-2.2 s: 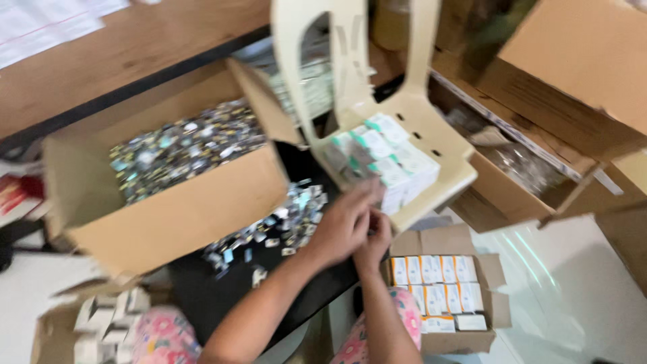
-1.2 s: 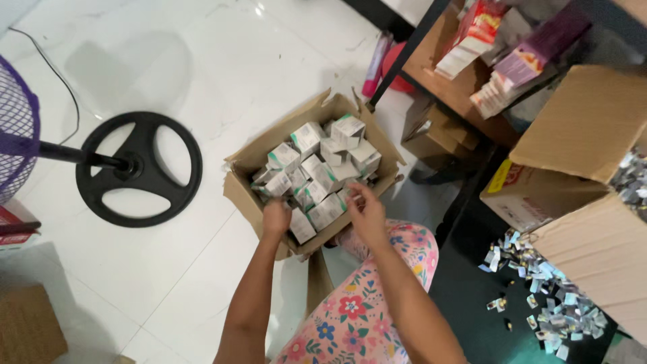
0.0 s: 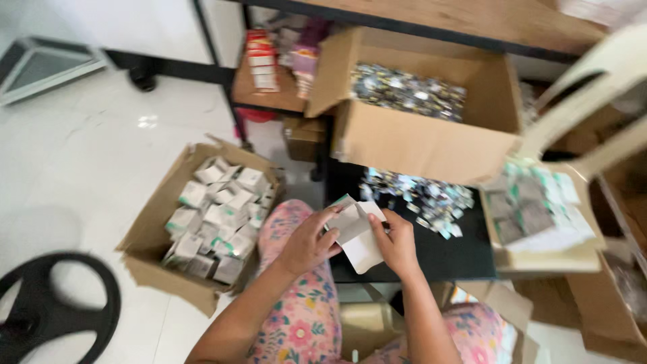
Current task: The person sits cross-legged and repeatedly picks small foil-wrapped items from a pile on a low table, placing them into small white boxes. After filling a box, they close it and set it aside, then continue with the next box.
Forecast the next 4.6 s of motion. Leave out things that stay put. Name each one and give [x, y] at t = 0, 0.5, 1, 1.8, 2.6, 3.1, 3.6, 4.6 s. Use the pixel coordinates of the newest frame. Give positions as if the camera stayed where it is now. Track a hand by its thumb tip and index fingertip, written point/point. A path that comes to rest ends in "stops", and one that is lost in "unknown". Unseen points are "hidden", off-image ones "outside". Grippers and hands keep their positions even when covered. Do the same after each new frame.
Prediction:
small white and green box: [354, 231] [383, 249] [378, 242] [342, 201] [367, 197] [382, 206] stops
left hand: [339, 246]/[333, 231] [364, 249]/[370, 232] [392, 266]/[369, 231] [336, 224]/[352, 175] [373, 203]/[391, 182] [428, 159]/[430, 143] [394, 113]/[393, 67] [392, 131]/[395, 104]
right hand: [369, 216]/[373, 219] [402, 252]/[403, 254] [383, 260]/[377, 260] [368, 229]/[369, 211] [403, 191]/[410, 186] [471, 198]/[473, 192] [433, 102]/[441, 89] [404, 127]/[405, 116]

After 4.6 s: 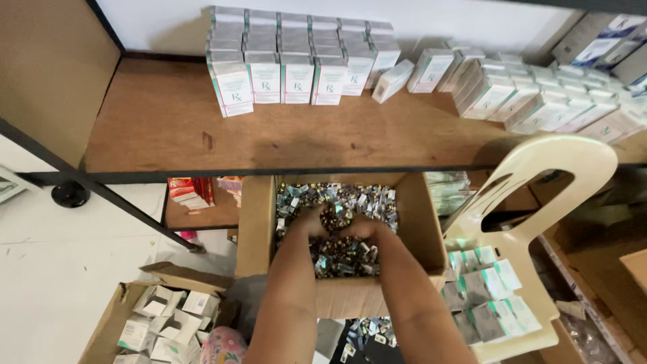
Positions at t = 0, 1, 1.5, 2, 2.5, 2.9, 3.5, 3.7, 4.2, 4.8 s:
handful of foil-wrapped items: [337, 217] [356, 231] [428, 262] [460, 330] [409, 339] [407, 335] [405, 342] [404, 344] [451, 359] hidden
left hand: [328, 242]/[326, 208] [349, 226]/[345, 203] [427, 273]/[424, 248] [469, 360]/[467, 328] [401, 352]/[401, 325] [396, 320]/[392, 301] [398, 343]/[391, 313] [397, 337]/[389, 314] outside outside
right hand: [337, 240]/[339, 219] [379, 232]/[377, 208] [438, 264]/[440, 241] [469, 326]/[468, 309] [415, 340]/[421, 326] [401, 341]/[411, 321] [397, 341]/[411, 321] [398, 335]/[406, 322] outside/[469, 360] outside

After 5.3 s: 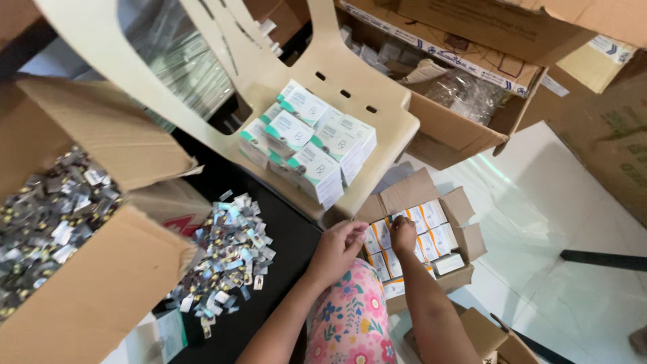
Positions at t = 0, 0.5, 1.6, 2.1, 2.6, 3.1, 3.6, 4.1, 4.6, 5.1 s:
small white and green box: [157, 339] [157, 339] [157, 339] [157, 339] [157, 339] [134, 344] [224, 344] [209, 352] [209, 352] [220, 341]
left hand: [362, 235]/[364, 227] [268, 290]/[269, 275] [21, 336]/outside [227, 336]/[210, 313] [200, 334]/[192, 313] [157, 359]/[160, 332] outside/[241, 359] [161, 324]/[159, 319] [169, 308]/[163, 302] outside
right hand: [392, 222]/[393, 221] [386, 210]/[391, 214] [189, 280]/[182, 272] [225, 279]/[218, 265] [225, 268]/[219, 261] [242, 262]/[241, 253] [234, 269]/[232, 263] [239, 265]/[232, 262] [224, 355]/[216, 342] [240, 297]/[239, 290]

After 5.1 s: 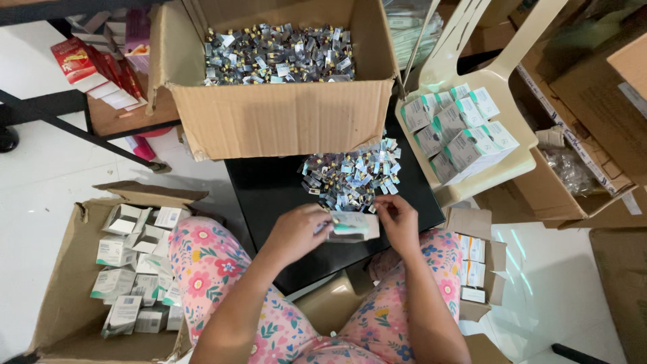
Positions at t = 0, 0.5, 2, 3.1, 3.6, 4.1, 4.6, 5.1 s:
small white and green box: [351, 225] [339, 224] [332, 207] [338, 235] [330, 238] stops
left hand: [330, 227]/[327, 223] [327, 223]/[323, 216] [325, 248]/[322, 243] [325, 250]/[330, 235] [321, 192]/[322, 178] [310, 175]/[308, 170] [329, 210]/[327, 204] [333, 243]/[334, 237]
right hand: [377, 205]/[377, 200] [348, 229]/[349, 212] [352, 220]/[356, 212] [357, 216]/[357, 211] [354, 188]/[353, 180] [366, 201]/[367, 193] [343, 236]/[345, 227] [354, 241]/[355, 230]

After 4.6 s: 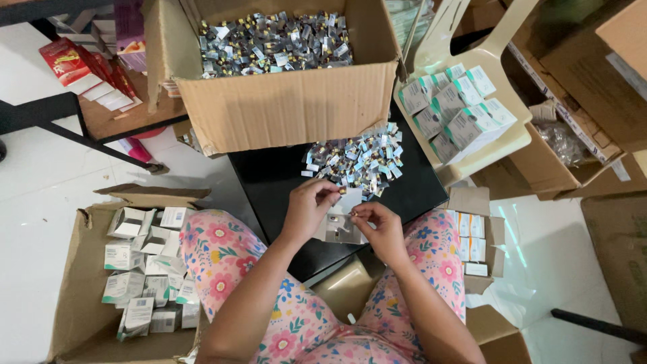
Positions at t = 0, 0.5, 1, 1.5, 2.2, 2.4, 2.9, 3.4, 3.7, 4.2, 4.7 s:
left hand: [338, 195]/[336, 190] [344, 228]/[345, 222] [340, 212]/[341, 206] [320, 172]/[325, 163] [317, 165]/[315, 160] [325, 177]/[325, 171] [326, 215]/[327, 209] [328, 217]/[328, 211] [339, 236]/[341, 224] [324, 182]/[328, 159] [319, 168]/[320, 161]
right hand: [353, 221]/[354, 212] [365, 224]/[365, 213] [371, 214]/[371, 207] [353, 172]/[354, 161] [362, 195]/[360, 188] [353, 217]/[348, 212] [349, 230]/[345, 219] [349, 229]/[346, 216] [361, 216]/[360, 205] [353, 182]/[355, 159] [362, 172]/[362, 166]

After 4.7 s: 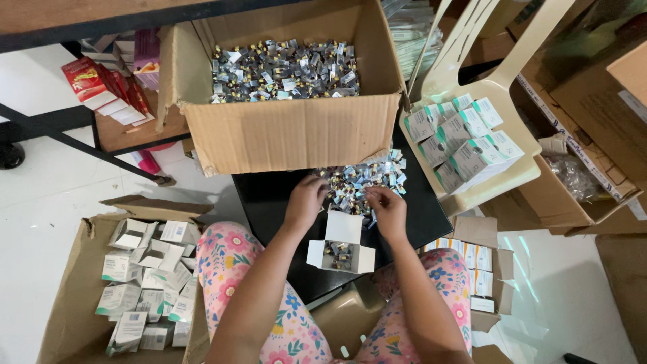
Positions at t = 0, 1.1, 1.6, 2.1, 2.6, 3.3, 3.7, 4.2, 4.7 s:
left hand: [325, 191]/[326, 184] [331, 235]/[332, 225] [333, 234]/[335, 226] [335, 235]/[339, 229] [339, 242]/[338, 235] [335, 210]/[335, 199] [340, 197]/[341, 183] [327, 187]/[322, 177] [330, 234]/[330, 224]
right hand: [368, 197]/[369, 191] [351, 257]/[348, 246] [348, 254]/[350, 240] [350, 255]/[353, 239] [351, 254]/[354, 243] [377, 208]/[380, 203] [355, 190]/[355, 179] [368, 190]/[368, 183] [358, 253]/[360, 242]

